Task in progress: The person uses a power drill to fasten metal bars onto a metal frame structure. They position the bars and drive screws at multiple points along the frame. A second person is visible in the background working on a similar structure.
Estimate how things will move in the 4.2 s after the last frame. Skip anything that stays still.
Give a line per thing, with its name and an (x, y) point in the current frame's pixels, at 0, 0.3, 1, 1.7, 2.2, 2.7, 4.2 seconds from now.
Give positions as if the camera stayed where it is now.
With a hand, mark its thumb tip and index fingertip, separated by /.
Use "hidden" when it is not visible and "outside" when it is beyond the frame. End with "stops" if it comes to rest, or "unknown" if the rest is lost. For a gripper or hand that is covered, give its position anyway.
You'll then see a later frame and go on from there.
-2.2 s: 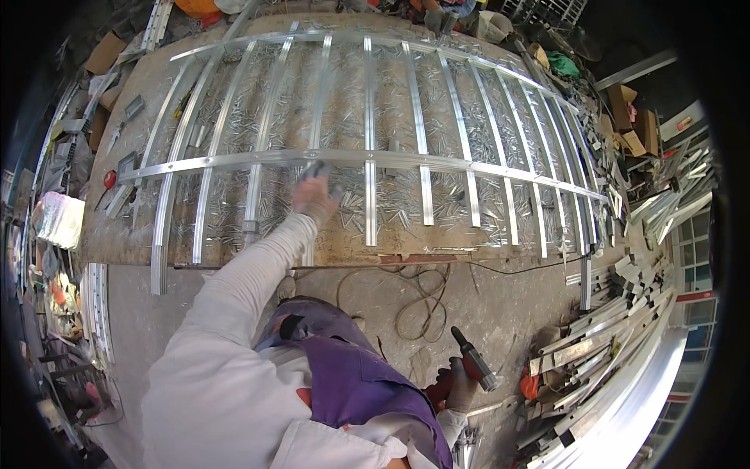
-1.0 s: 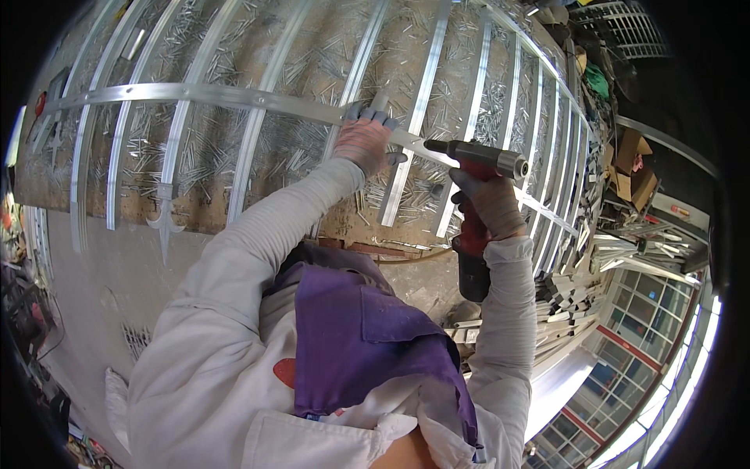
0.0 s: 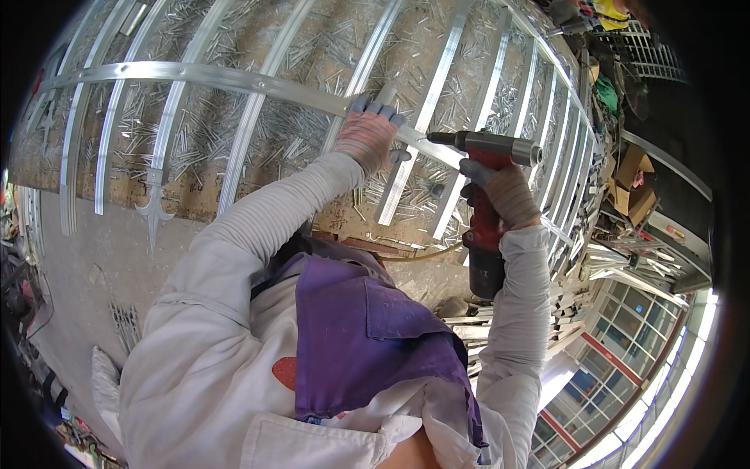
red and black power tool (rivet gun): (487, 188) (485, 187) (471, 182) (525, 241) (512, 230) (509, 222) (533, 239)
left hand: (404, 158)/(398, 120) (404, 159)/(397, 121) (405, 157)/(397, 119) (405, 157)/(395, 122) (421, 157)/(424, 132) (423, 158)/(425, 135) (430, 130)/(424, 109)
right hand: (469, 177)/(461, 163) (463, 178)/(454, 164) (456, 176)/(445, 161) (518, 212)/(516, 211) (501, 209)/(504, 202) (494, 200)/(497, 194) (527, 219)/(526, 217)

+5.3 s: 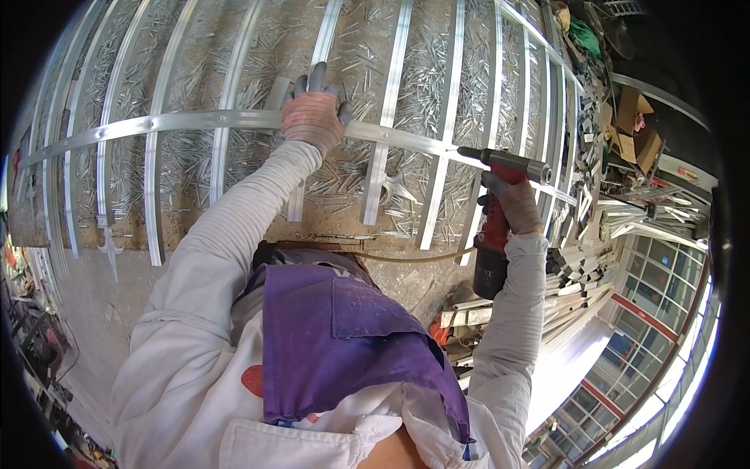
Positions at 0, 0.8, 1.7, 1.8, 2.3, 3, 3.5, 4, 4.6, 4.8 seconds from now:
red and black power tool (rivet gun): (500, 199) (488, 194) (529, 214) (527, 213) (522, 209) (533, 210) (551, 222) (547, 214) (550, 211) (540, 209)
left hand: (345, 109)/(334, 91) (347, 108)/(333, 90) (330, 106)/(320, 91) (327, 105)/(318, 92) (323, 104)/(315, 89) (318, 103)/(311, 91) (306, 103)/(304, 91) (304, 102)/(302, 91) (297, 104)/(293, 94) (302, 105)/(299, 96)
right hand: (486, 176)/(489, 175) (468, 173)/(474, 167) (521, 192)/(524, 186) (518, 189)/(521, 184) (511, 189)/(513, 181) (525, 188)/(526, 183) (547, 200)/(549, 195) (541, 193)/(542, 189) (539, 190)/(538, 186) (530, 189)/(530, 184)

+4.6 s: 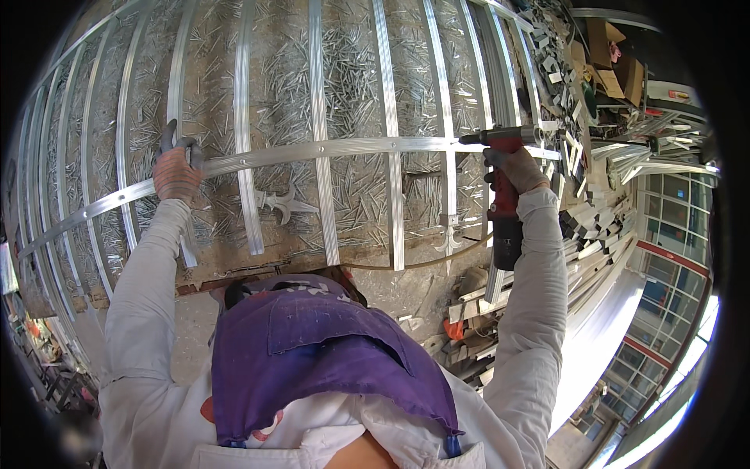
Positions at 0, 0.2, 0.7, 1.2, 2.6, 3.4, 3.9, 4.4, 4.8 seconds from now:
red and black power tool (rivet gun): (506, 176) (495, 176) (481, 206) (518, 293) (526, 191) (517, 182) (514, 168) stops
left hand: (192, 154)/(188, 145) (194, 154)/(191, 146) (200, 147)/(195, 139) (252, 131)/(241, 108) (310, 126)/(288, 128) (321, 125)/(301, 127) (323, 129)/(304, 128) (313, 118)/(291, 121) (599, 344)/(668, 346)
right hand: (483, 153)/(484, 149) (474, 157)/(476, 150) (475, 174)/(480, 169) (520, 268)/(525, 262) (515, 173)/(515, 167) (503, 175)/(505, 167) (501, 169)/(501, 161) (501, 174)/(500, 162) (497, 167)/(496, 159)

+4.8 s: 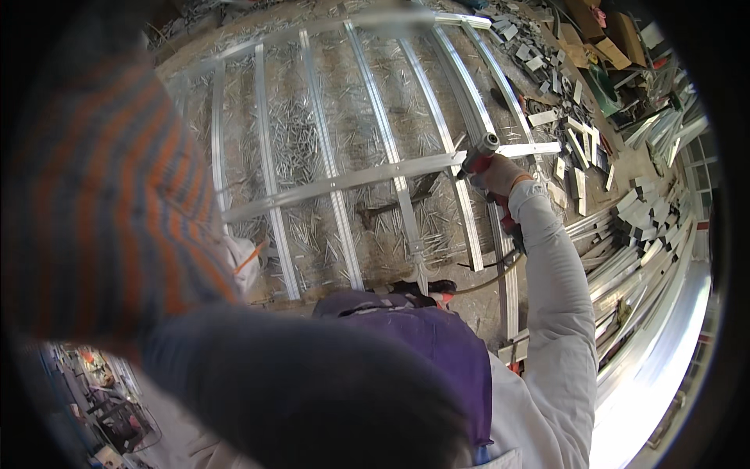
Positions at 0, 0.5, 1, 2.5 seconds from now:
red and black power tool (rivet gun): (489, 174) (494, 188) (502, 194) (491, 183)
left hand: (407, 343)/(466, 332) (409, 334)/(449, 308) (406, 305)/(438, 271) (295, 176)/(278, 180)

